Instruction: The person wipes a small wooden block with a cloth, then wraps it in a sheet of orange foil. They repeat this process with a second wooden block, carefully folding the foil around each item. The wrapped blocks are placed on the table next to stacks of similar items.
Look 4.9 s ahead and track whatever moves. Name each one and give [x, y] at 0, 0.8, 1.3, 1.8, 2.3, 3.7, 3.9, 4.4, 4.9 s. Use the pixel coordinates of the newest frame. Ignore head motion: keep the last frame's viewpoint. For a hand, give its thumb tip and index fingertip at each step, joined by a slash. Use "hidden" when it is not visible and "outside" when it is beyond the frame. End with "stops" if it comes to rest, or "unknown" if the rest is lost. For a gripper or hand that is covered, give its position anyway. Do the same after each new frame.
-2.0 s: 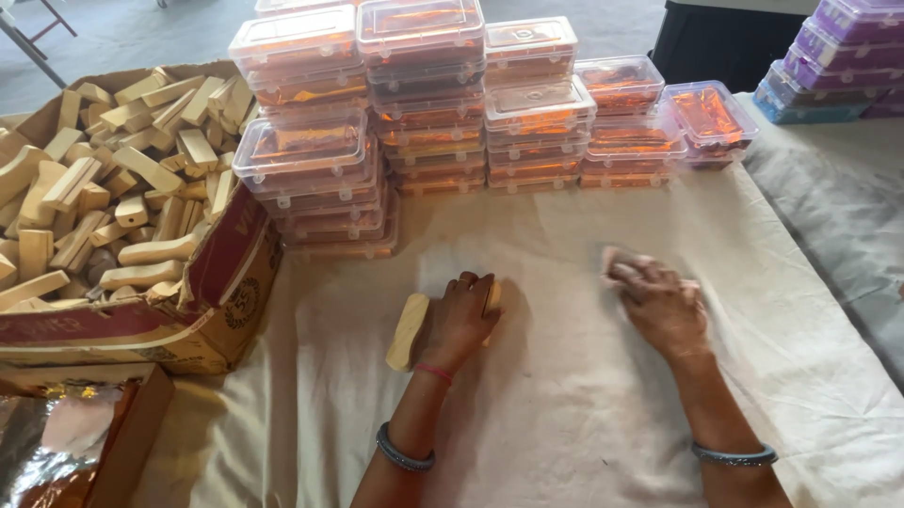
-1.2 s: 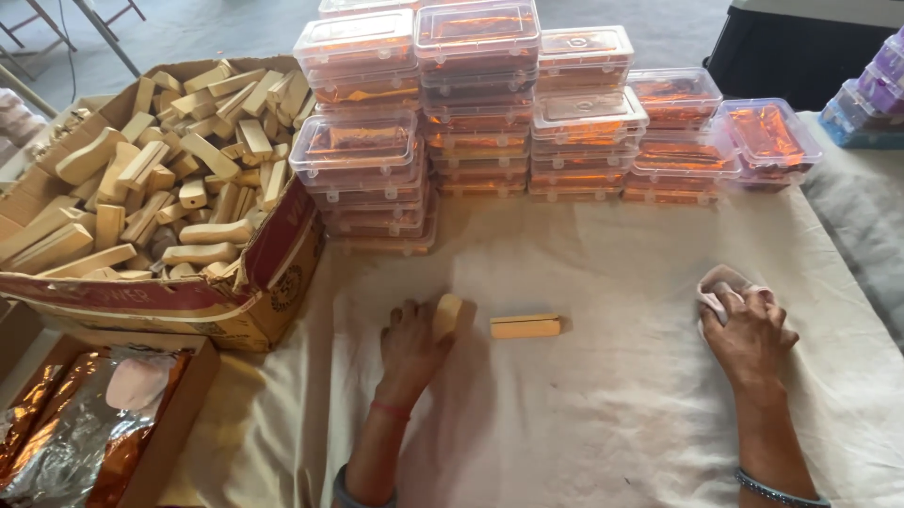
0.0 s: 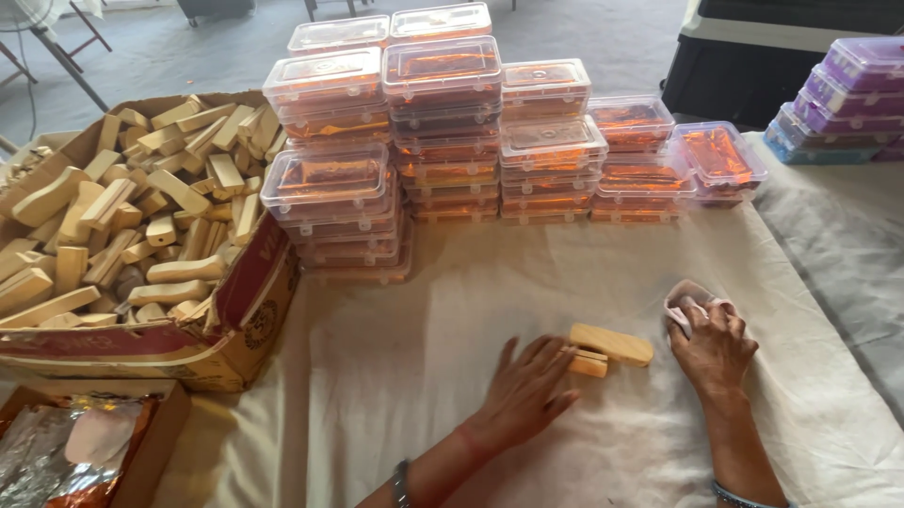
pink cloth: [695, 303] [691, 295] [687, 297] [685, 298] [689, 304] [711, 328] stops
grooved wooden block: [576, 361] [581, 354] [581, 354] [581, 354] [581, 354] [581, 354] [581, 354] [589, 352] [629, 324]
curved wooden block: [612, 344] [612, 344] [612, 344] [612, 344] [612, 344] [609, 338] [607, 335] [640, 328] [684, 339]
orange and silver foil sheet: hidden hidden outside [60, 504] [48, 485] [523, 330] [521, 324] [508, 322] [511, 326]
left hand: [575, 392]/[569, 348] outside/[522, 487] [121, 500]/[94, 481] [82, 499]/[79, 505] [2, 461]/[0, 475] [526, 391]/[530, 375] [521, 386]/[522, 380] [502, 380]/[507, 375] [523, 396]/[528, 382]

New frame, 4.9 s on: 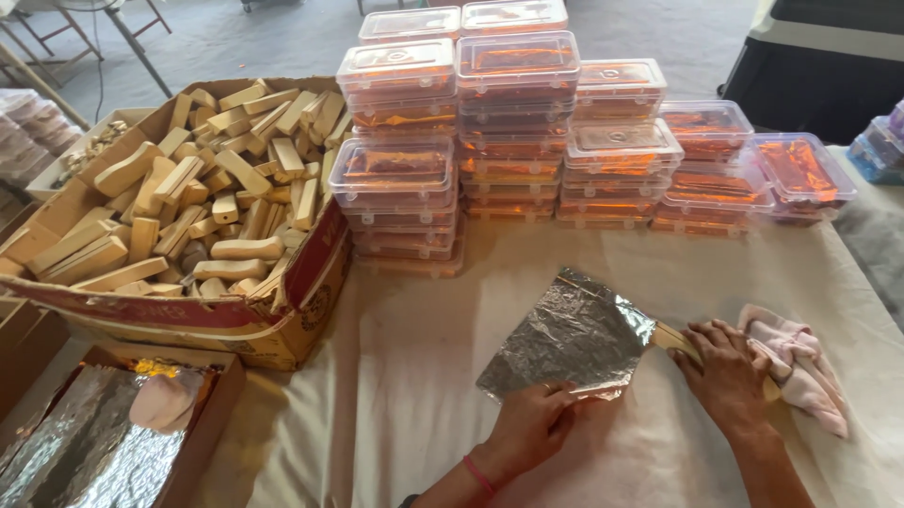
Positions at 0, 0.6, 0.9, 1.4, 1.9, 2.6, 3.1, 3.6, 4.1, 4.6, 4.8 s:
grooved wooden block: [681, 346] [671, 340] [689, 322] [572, 318] [573, 313] [632, 315] [552, 345] [558, 327] [556, 328] [558, 331] [565, 331]
orange and silver foil sheet: [568, 340] [560, 339] [562, 343] [533, 352] [548, 357] [554, 355] [545, 354] stops
left hand: [573, 413]/[579, 399] [575, 423]/[578, 409] [578, 427]/[587, 415] [579, 434]/[590, 421] [587, 456]/[592, 444] [601, 466]/[618, 448] [594, 461]/[606, 452] [596, 468]/[615, 449] [596, 469]/[617, 451] [602, 474]/[625, 456] [608, 477]/[620, 443]
right hand: [672, 355]/[686, 331] [664, 353]/[675, 327] [676, 332]/[699, 302] [571, 330]/[570, 305] [581, 330]/[579, 300] [631, 331]/[639, 302] [555, 358]/[551, 339] [564, 337]/[562, 313] [564, 336]/[559, 314] [569, 330]/[565, 311] [595, 309]/[605, 284]

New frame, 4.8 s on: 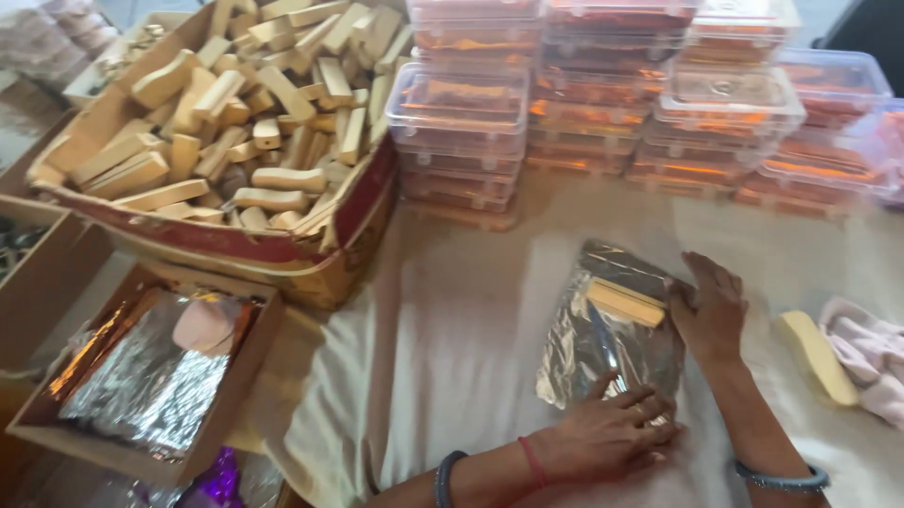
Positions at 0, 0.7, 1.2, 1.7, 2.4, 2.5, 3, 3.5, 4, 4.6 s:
orange and silver foil sheet: [612, 333] [612, 337] [615, 351] [619, 350] [616, 364] [619, 352] [615, 365] [626, 364] [625, 357] [628, 357]
left hand: [659, 461]/[677, 430] [662, 475]/[683, 436] [661, 469]/[678, 445] [631, 296]/[642, 279] [607, 305]/[621, 292] [609, 306]/[624, 291] [600, 308]/[608, 287] [606, 312]/[613, 289] [581, 297]/[600, 260] [605, 310]/[612, 284]
right hand: [668, 285]/[685, 259] [675, 291]/[675, 278] [673, 330]/[669, 316] [668, 343]/[666, 328] [670, 318]/[681, 303] [663, 326]/[669, 304] [661, 328]/[669, 309] [662, 330]/[675, 310] [664, 333]/[676, 318] [662, 333]/[672, 317]

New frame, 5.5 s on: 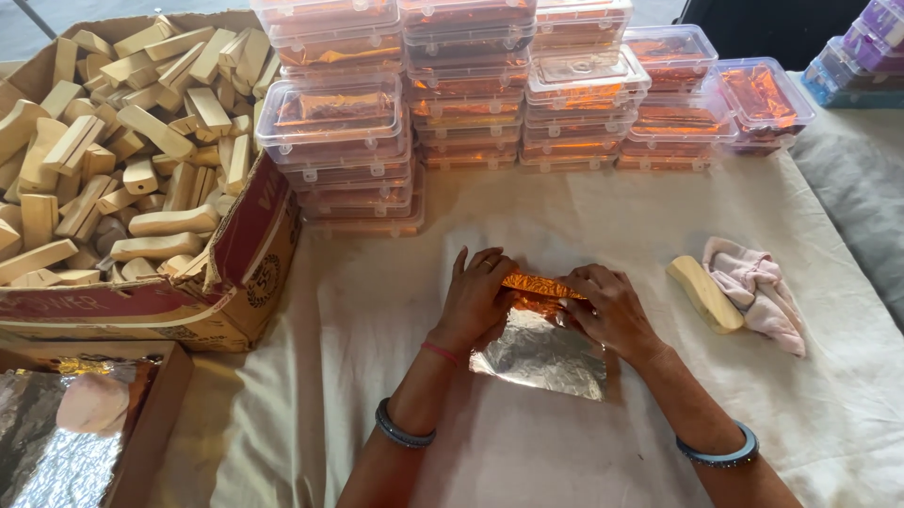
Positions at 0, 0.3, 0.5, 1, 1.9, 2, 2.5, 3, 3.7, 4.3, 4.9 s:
orange and silver foil sheet: [541, 333] [548, 334] [546, 337] [542, 332] [555, 314] stops
left hand: [512, 297]/[515, 271] [514, 300]/[517, 273] [516, 299]/[518, 282] [514, 296]/[518, 284] [574, 392]/[555, 370] [572, 400]/[558, 375] [571, 400]/[555, 381] [568, 396]/[556, 383] [564, 394]/[556, 382] [571, 402]/[559, 389] [568, 404]/[559, 389]
right hand: [567, 304]/[561, 281] [566, 304]/[565, 289] [566, 304]/[565, 290] [565, 311]/[554, 288] [570, 303]/[567, 280] [572, 302]/[567, 283] [567, 299]/[569, 278] [576, 309]/[571, 299] [571, 320]/[565, 301] [573, 312]/[569, 295] [583, 319]/[571, 300]

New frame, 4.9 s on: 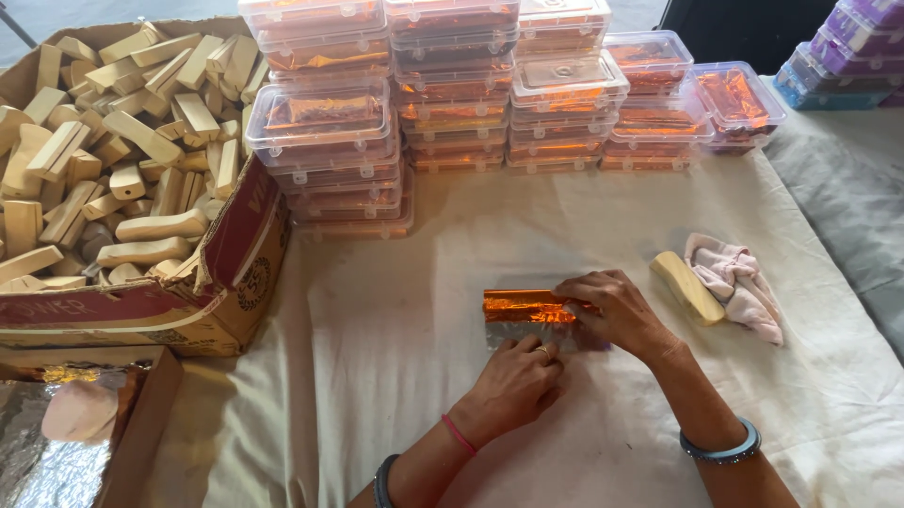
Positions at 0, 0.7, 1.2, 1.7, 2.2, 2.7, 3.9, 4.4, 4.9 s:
curved wooden block: [688, 286] [688, 286] [688, 286] [688, 286] [688, 286] hidden [580, 299] stops
orange and silver foil sheet: [542, 310] [548, 300] [547, 302] [556, 270] [564, 218] [576, 219] [583, 215] stops
left hand: [558, 393]/[549, 379] [556, 387]/[550, 379] [557, 387]/[550, 379] [555, 392]/[549, 384] [554, 388]/[546, 384] [556, 388]/[548, 386] [544, 499]/[561, 475] [253, 494]/[232, 462] [42, 450]/outside
right hand: [570, 309]/[558, 291] [573, 312]/[565, 303] [565, 313]/[558, 286] [572, 281]/[570, 259] [584, 223]/[579, 208] [605, 223]/[608, 191] [574, 309]/[561, 277] [576, 308]/[571, 270] [577, 303]/[573, 265]

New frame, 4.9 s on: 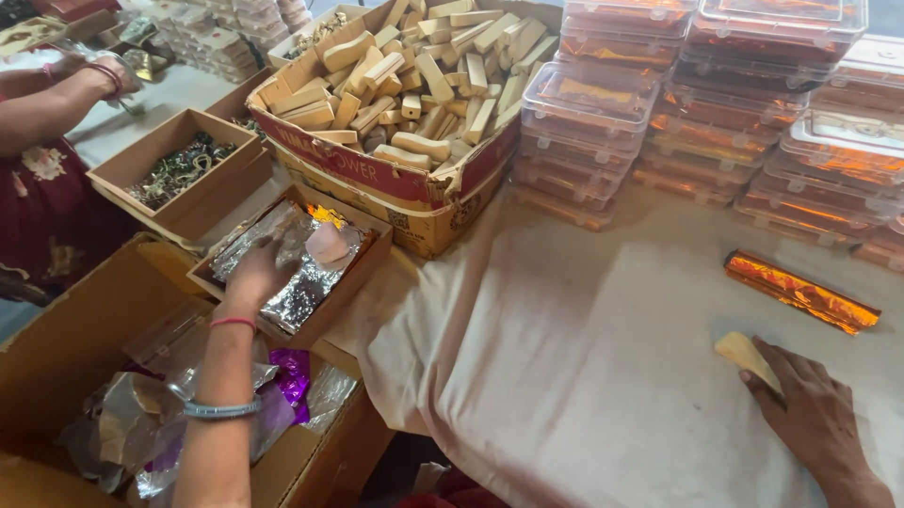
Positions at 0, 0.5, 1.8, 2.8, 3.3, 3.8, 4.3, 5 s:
curved wooden block: [751, 364] [752, 365] [753, 362] [755, 363] [767, 362] [820, 380] [867, 389] [867, 389]
orange and silver foil sheet: [290, 268] [292, 265] [302, 261] [300, 262] [460, 219] [712, 370] [704, 392] [702, 399]
left hand: [298, 256]/[279, 235] [294, 275]/[299, 261] [285, 240]/[277, 241] [275, 231]/[284, 242] [437, 286]/[444, 278] [685, 402]/[697, 388] [695, 466]/[714, 386] [725, 374]/[733, 354]
right hand: [746, 376]/[761, 338] [745, 378]/[760, 340] [747, 374]/[761, 337] [748, 375]/[764, 336] [764, 380]/[780, 347] [807, 393]/[826, 361] [756, 384]/[774, 348] [714, 416]/[725, 375]

